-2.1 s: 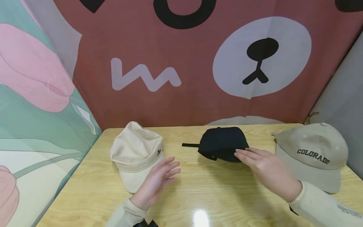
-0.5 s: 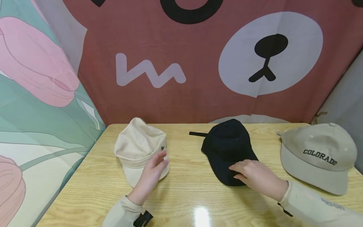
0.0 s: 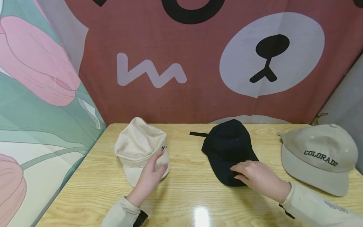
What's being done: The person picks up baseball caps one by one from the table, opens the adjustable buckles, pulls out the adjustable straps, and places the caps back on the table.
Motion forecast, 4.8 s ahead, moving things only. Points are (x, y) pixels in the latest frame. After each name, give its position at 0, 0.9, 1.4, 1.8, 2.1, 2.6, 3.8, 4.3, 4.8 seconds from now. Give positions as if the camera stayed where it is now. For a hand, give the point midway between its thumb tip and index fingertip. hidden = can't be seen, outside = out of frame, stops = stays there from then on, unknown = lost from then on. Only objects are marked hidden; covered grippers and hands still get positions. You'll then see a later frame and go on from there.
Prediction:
cream cap with small black logo: (141, 150) (141, 150) (142, 150) (144, 148) (145, 141) (149, 130) (178, 136) (186, 138) (201, 135)
left hand: (167, 158) (160, 171) (158, 170) (156, 164) (153, 158) (150, 151) (153, 156) (159, 159) unknown
right hand: (234, 177) (234, 180) (235, 182) (234, 181) (232, 180) (230, 180) (217, 164) (215, 154) (223, 147)

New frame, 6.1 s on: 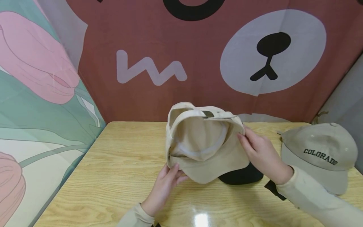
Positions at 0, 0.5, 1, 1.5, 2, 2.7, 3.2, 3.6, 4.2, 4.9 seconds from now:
cream cap with small black logo: (206, 143) (203, 142) (196, 140) (198, 137) (206, 138) (220, 140) (224, 142) (225, 143) (225, 146) (226, 154)
left hand: (182, 160) (182, 160) (178, 157) (181, 155) (194, 159) (186, 133) (202, 129) (203, 131) (210, 126) (215, 131)
right hand: (237, 133) (237, 130) (237, 125) (226, 117) (220, 107) (227, 102) (225, 104) (223, 106) (221, 114) (220, 117)

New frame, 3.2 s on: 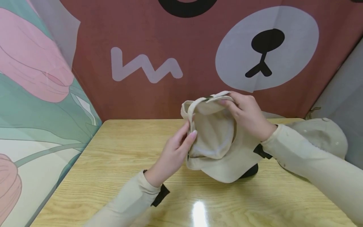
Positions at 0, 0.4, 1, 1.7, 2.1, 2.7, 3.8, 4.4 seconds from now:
cream cap with small black logo: (218, 139) (219, 140) (219, 143) (220, 150) (218, 152) (218, 140) (211, 152) (213, 155)
left hand: (197, 126) (198, 128) (205, 123) (210, 128) (210, 128) (202, 118) (196, 108) (198, 109)
right hand: (220, 101) (217, 103) (215, 111) (214, 114) (213, 112) (214, 100) (212, 110) (216, 111)

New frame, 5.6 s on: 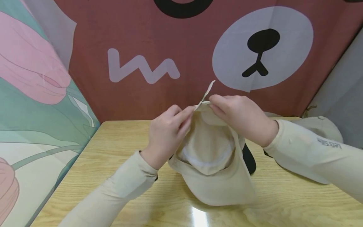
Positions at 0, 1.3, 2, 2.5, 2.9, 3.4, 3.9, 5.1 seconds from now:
cream cap with small black logo: (212, 154) (214, 156) (215, 157) (216, 159) (215, 157) (216, 156) (217, 155) (219, 147)
left hand: (193, 111) (193, 115) (193, 117) (193, 119) (193, 120) (193, 121) (194, 122) (197, 127)
right hand: (216, 108) (221, 108) (224, 110) (224, 112) (227, 111) (226, 110) (227, 109) (227, 104)

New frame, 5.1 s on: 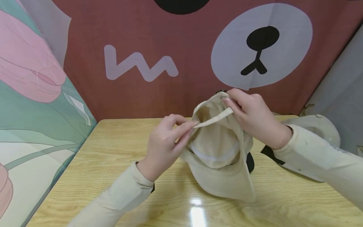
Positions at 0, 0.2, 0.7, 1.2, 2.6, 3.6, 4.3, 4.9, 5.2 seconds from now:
cream cap with small black logo: (219, 146) (216, 147) (215, 146) (215, 146) (189, 140) (193, 132) (197, 125) (197, 115) (187, 123)
left hand: (196, 126) (197, 126) (185, 123) (182, 124) (149, 118) (138, 110) (139, 112) (161, 136) (151, 137)
right hand: (227, 102) (225, 102) (228, 102) (230, 103) (222, 126) (233, 143) (247, 139) (251, 119) (231, 125)

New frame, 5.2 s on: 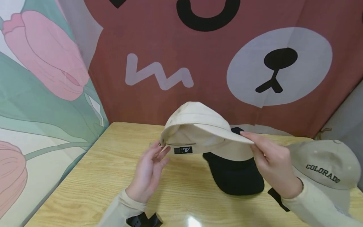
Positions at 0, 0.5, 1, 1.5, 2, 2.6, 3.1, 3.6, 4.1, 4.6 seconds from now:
cream cap with small black logo: (203, 132) (196, 138) (182, 148) (179, 154) (175, 157) stops
left hand: (164, 143) (148, 142) (150, 139) (154, 139) (155, 140) (156, 140) (158, 141) (161, 143) (167, 145) (168, 145)
right hand: (248, 138) (229, 145) (203, 161) (186, 175) (177, 186) (179, 188) (196, 187) (216, 186) (234, 189) (249, 184)

